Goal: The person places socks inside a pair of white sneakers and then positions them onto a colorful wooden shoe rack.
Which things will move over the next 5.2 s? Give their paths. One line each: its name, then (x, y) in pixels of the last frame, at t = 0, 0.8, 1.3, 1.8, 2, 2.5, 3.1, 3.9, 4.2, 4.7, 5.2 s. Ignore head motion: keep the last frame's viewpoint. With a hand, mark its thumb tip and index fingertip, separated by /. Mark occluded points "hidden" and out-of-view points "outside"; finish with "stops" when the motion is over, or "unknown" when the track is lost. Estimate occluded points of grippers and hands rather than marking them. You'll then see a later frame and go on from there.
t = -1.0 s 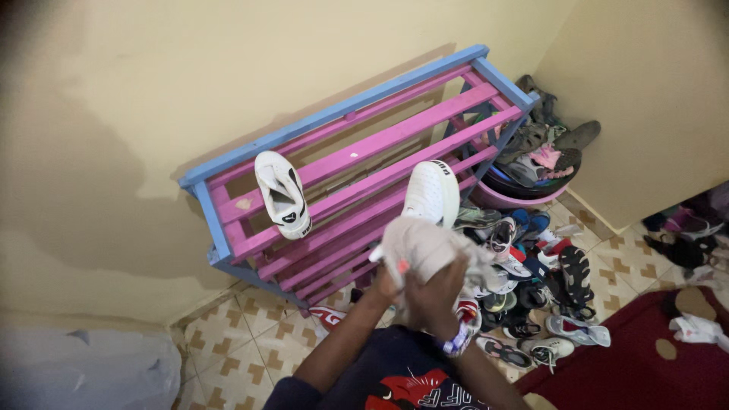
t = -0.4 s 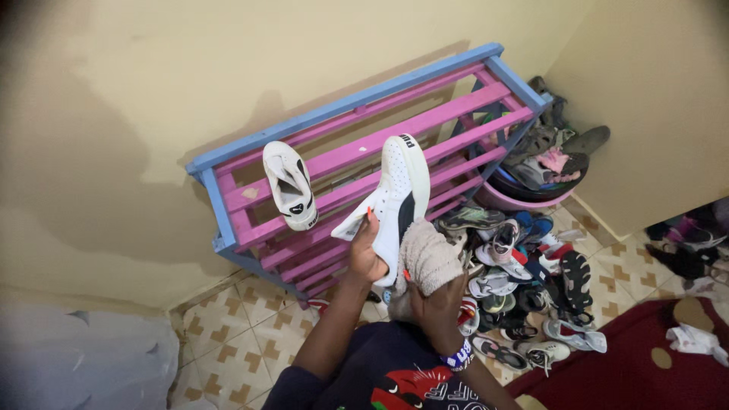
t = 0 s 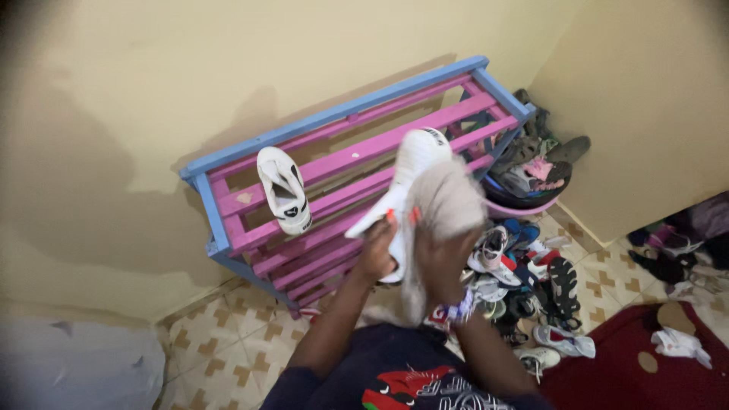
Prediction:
white sneaker with black stripe: (403, 194) (413, 221) (398, 248) (399, 225) (395, 227) (377, 232) (411, 230) (423, 233) (426, 242) (411, 217) (402, 221)
beige cleaning cloth: (444, 205) (466, 257) (445, 253) (439, 250) (441, 251) (438, 238) (464, 238) (466, 273) (462, 272) (446, 255) (440, 235)
left hand: (388, 230)/(398, 213) (409, 233)/(412, 223) (413, 229)/(423, 240) (369, 217)/(387, 212) (361, 214)/(381, 208) (403, 231)/(412, 246) (383, 225)/(403, 220) (349, 223)/(391, 217) (405, 243)/(427, 246) (398, 227)/(425, 229) (381, 230)/(404, 219)
right hand: (408, 224)/(457, 202) (442, 262)/(472, 249) (431, 259)/(477, 246) (416, 260)/(436, 242) (425, 249)/(442, 230) (420, 249)/(468, 235) (452, 239)/(473, 226) (510, 254)/(481, 233) (483, 241)/(491, 224) (421, 266)/(438, 245) (419, 245)/(448, 225)

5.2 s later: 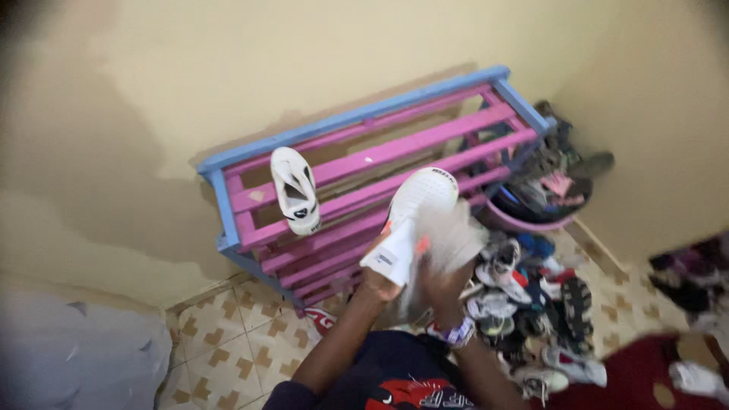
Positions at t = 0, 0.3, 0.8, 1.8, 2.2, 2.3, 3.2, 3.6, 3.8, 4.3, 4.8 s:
white sneaker with black stripe: (410, 222) (343, 208) (259, 202) (276, 188) (279, 190) (282, 189) (278, 189) (278, 180) (277, 189) stops
white sneaker with black stripe: (295, 190) (295, 190) (295, 190) (295, 190) (295, 190) (295, 190) (295, 190) (295, 190) (295, 190) (299, 153) (309, 154)
beige cleaning cloth: (448, 239) (388, 278) (336, 254) (299, 235) (302, 233) (302, 235) (302, 235) (298, 226) (317, 223) (341, 197) (333, 205)
left hand: (388, 229)/(412, 220) (314, 220)/(337, 201) (223, 208)/(235, 185) (280, 189)/(229, 161) (261, 198)/(263, 171) (275, 195)/(267, 168) (259, 194)/(270, 193) (276, 188)/(277, 190) (281, 190)/(287, 177) (313, 172)/(310, 170) (305, 168)/(303, 167)
right hand: (426, 247)/(456, 229) (386, 283)/(392, 256) (337, 266)/(331, 213) (311, 252)/(290, 200) (311, 245)/(293, 195) (312, 247)/(290, 198) (302, 237)/(293, 185) (305, 236)/(291, 184) (325, 237)/(311, 189) (339, 204)/(319, 155) (327, 214)/(326, 183)

